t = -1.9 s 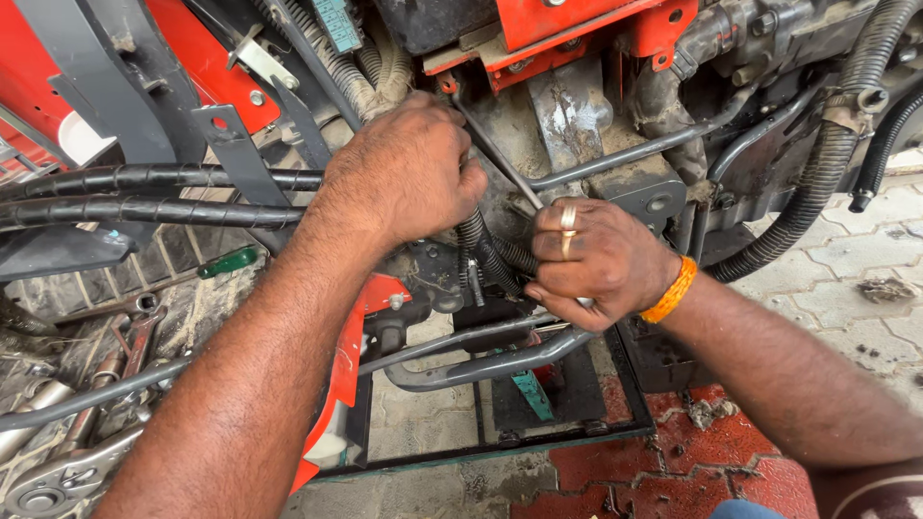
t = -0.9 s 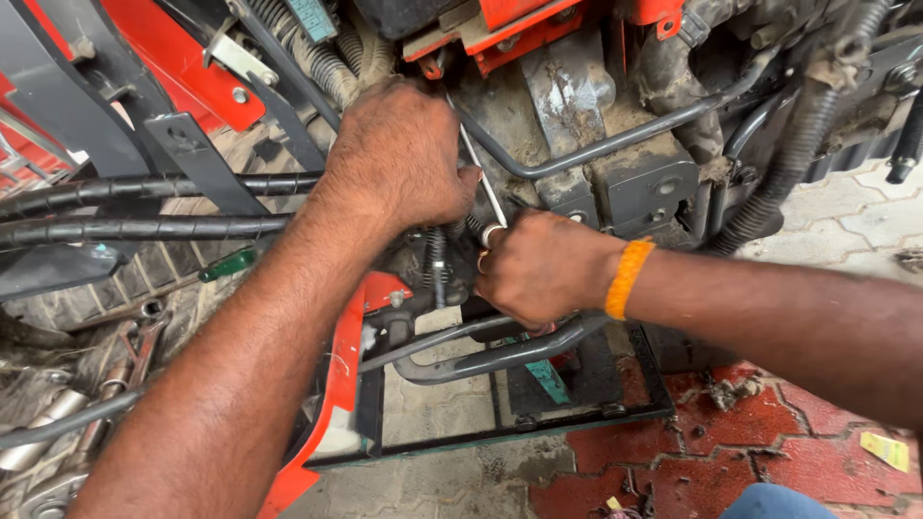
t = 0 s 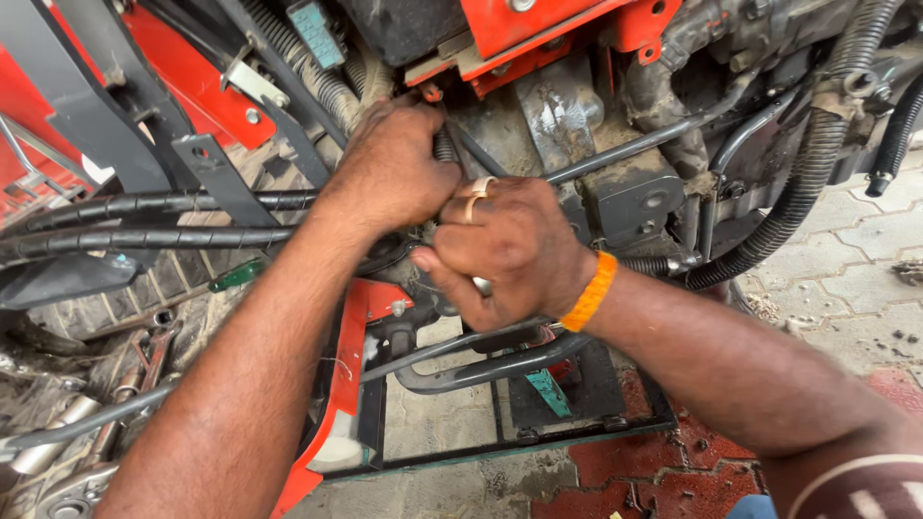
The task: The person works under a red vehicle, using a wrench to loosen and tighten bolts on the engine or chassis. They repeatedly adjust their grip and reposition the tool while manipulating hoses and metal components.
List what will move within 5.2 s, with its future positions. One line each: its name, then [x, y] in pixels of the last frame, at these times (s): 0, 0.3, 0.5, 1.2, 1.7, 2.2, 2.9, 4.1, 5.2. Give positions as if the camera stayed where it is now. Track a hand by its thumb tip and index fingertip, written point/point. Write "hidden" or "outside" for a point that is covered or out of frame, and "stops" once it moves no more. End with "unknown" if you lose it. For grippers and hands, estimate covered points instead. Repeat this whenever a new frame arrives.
steel combination wrench: [461, 166] [452, 173] [453, 189] [439, 193] [452, 190] [445, 184] [440, 163] [299, 128] [480, 181]
left hand: [449, 164]/[440, 137] [420, 168]/[436, 145] [428, 156]/[445, 114] [450, 164]/[452, 133] [452, 161]/[450, 132] [446, 150]/[445, 102] [503, 371]/[473, 183] [406, 121]/[270, 40] [447, 245]/[457, 162]
right hand: [418, 263]/[475, 269] [397, 272]/[440, 274] [403, 289]/[436, 287] [408, 281]/[452, 288] [413, 277]/[446, 279] [405, 237]/[446, 275] [444, 260]/[438, 254] [250, 129]/[291, 110] [483, 281]/[506, 281]

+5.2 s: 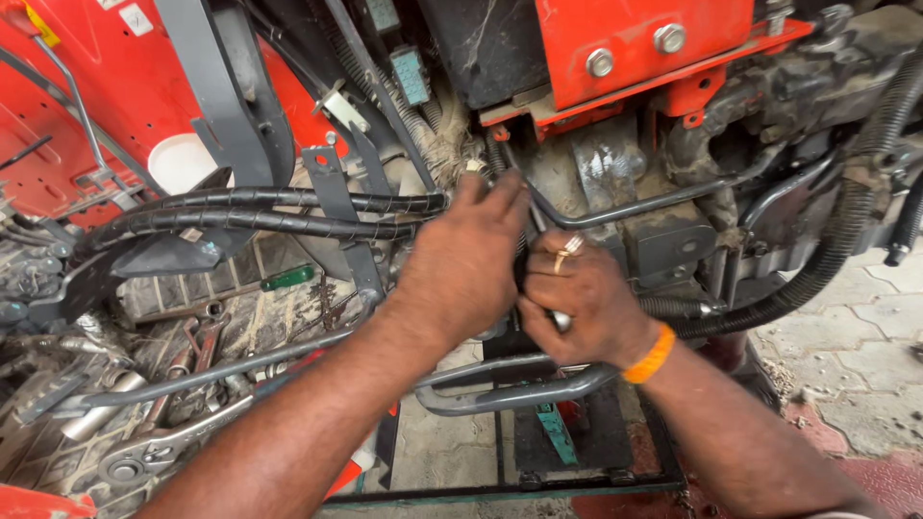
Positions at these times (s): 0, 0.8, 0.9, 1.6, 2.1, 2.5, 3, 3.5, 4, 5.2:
steel combination wrench: [535, 216] [518, 244] [514, 252] [498, 191] [503, 205] [501, 201] [504, 322] [500, 200] [469, 259] [563, 213]
left hand: [496, 271]/[513, 197] [517, 234]/[504, 202] [540, 231]/[503, 206] [524, 213]/[501, 209] [507, 212]/[498, 178] [508, 229]/[498, 185] [504, 351]/[525, 227] [502, 321]/[549, 240] [500, 270]/[518, 164] [510, 283]/[507, 230]
right hand: [527, 306]/[549, 309] [510, 323]/[533, 326] [513, 323]/[532, 320] [491, 315]/[501, 301] [477, 313]/[492, 309] [490, 313]/[512, 307] [473, 298]/[481, 280] [484, 305]/[475, 271] [461, 253]/[456, 233] [563, 251]/[616, 270]

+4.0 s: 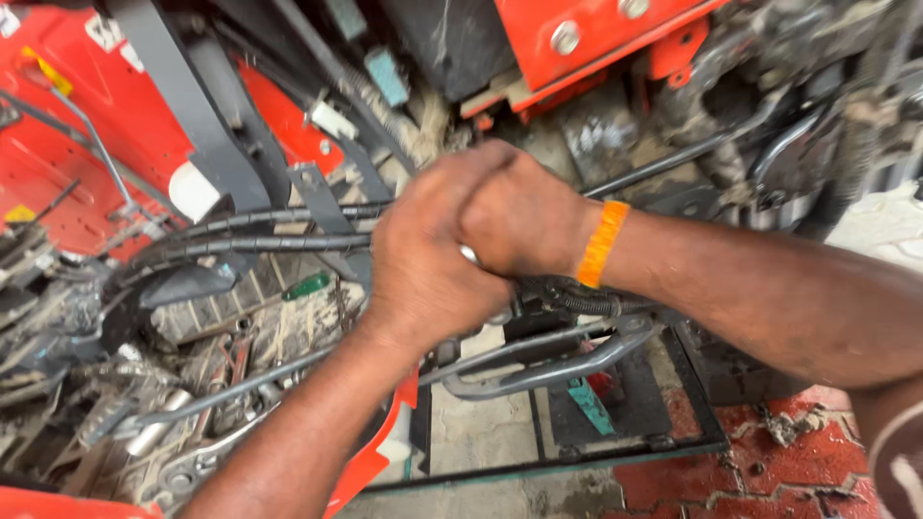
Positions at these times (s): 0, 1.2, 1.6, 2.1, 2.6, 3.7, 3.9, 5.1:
steel combination wrench: [469, 248] [555, 191] [577, 202] [556, 199] [552, 178] [508, 190] [504, 189] [477, 175]
left hand: [499, 256]/[500, 150] [513, 266]/[505, 214] [596, 274]/[568, 250] [578, 304]/[574, 274] [599, 230]/[552, 184] [527, 225]/[553, 216] [546, 209]/[570, 213] [459, 258]/[502, 248]
right hand: [462, 243]/[455, 223] [560, 229]/[615, 242] [612, 281]/[660, 279] [608, 283]/[642, 286] [597, 263]/[619, 259] [509, 293]/[513, 280] [495, 293]/[500, 276] [418, 228]/[470, 273]

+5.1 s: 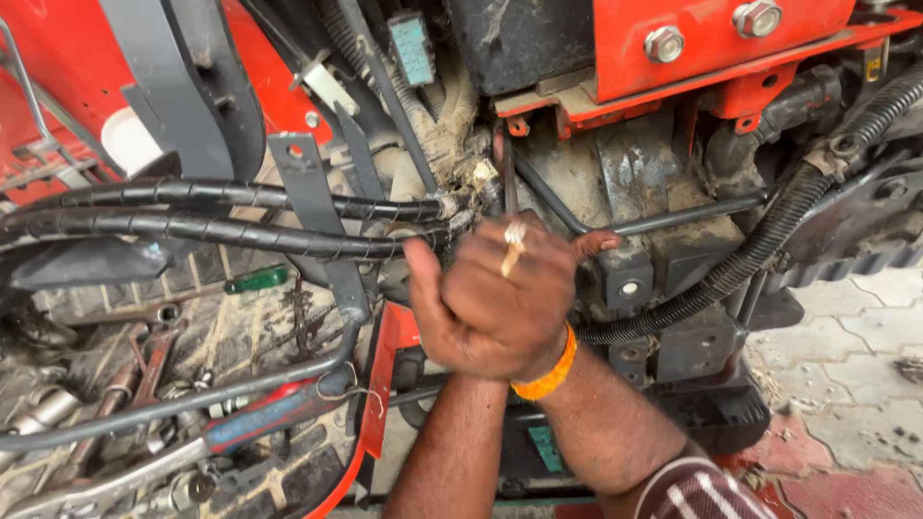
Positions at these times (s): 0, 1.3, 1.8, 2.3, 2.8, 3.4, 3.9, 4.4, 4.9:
steel combination wrench: [509, 195] [562, 178] [557, 228] [546, 224] [523, 233] stops
left hand: [461, 287]/[509, 281] [614, 226]/[575, 207] [614, 227]/[547, 164] [562, 228]/[565, 225] [523, 233]/[557, 231] [521, 230]/[550, 238] [516, 247]/[542, 213] [513, 261]/[539, 200] [516, 252]/[549, 211]
right hand: [424, 246]/[479, 312] [584, 227]/[630, 249] [581, 322]/[621, 324] [547, 325]/[581, 329] [487, 329]/[501, 324] [487, 334]/[514, 340] [467, 338]/[494, 335] [475, 329]/[498, 327] [480, 316]/[505, 336]

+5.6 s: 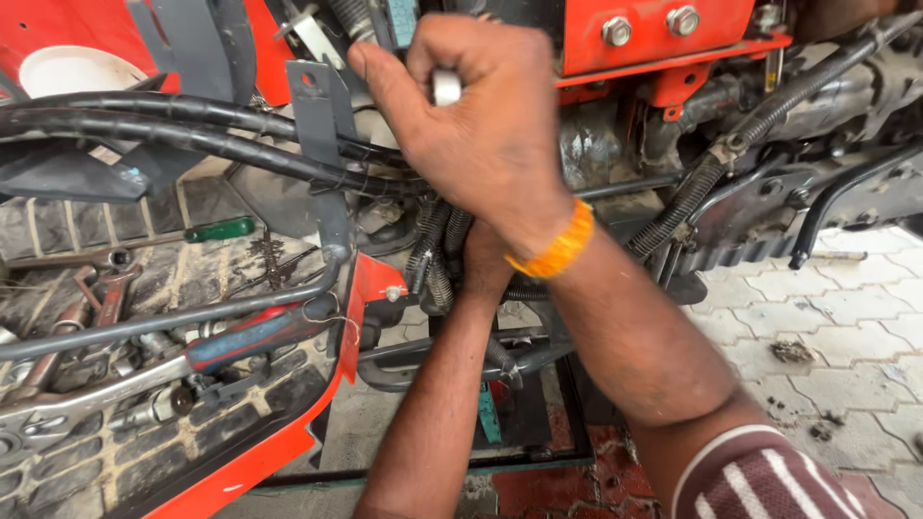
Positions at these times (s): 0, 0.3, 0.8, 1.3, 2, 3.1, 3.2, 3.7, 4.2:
steel combination wrench: [447, 89] [512, 142] [521, 186] [496, 199] [484, 177] [529, 184] [522, 181] [499, 194] [487, 175]
left hand: [519, 195]/[518, 166] [549, 201]/[520, 173] [551, 204]/[498, 148] [499, 200]/[500, 213] [501, 204]/[531, 203] [544, 199]/[527, 182] [546, 199]/[524, 177] [538, 206]/[517, 172] [530, 209]/[493, 145]
right hand: [348, 43]/[409, 87] [497, 148]/[543, 193] [519, 250]/[552, 277] [463, 285]/[486, 296] [438, 222]/[471, 257] [537, 242]/[570, 270] [532, 254]/[559, 274] [472, 283]/[503, 299] [429, 256]/[466, 276]

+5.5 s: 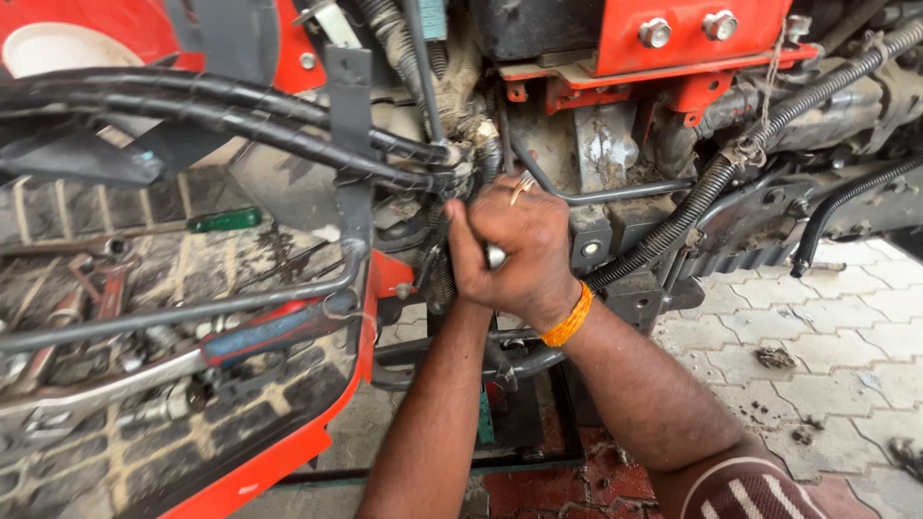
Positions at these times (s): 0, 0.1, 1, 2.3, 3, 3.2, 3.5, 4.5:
steel combination wrench: [506, 161] [507, 153] [543, 182] [505, 188] [499, 177] [490, 173] [472, 173] [496, 149]
left hand: [495, 190]/[529, 160] [481, 191]/[511, 167] [547, 198]/[522, 163] [508, 193]/[481, 155] [514, 178]/[483, 131] [541, 205]/[492, 140] [519, 211]/[470, 147] [472, 165]/[488, 164]
right hand: [454, 203]/[484, 238] [445, 163]/[483, 207] [548, 248]/[573, 272] [506, 308]/[491, 290] [513, 240]/[494, 263] [495, 245]/[477, 250] [452, 248]/[451, 236] [491, 175]/[489, 197]

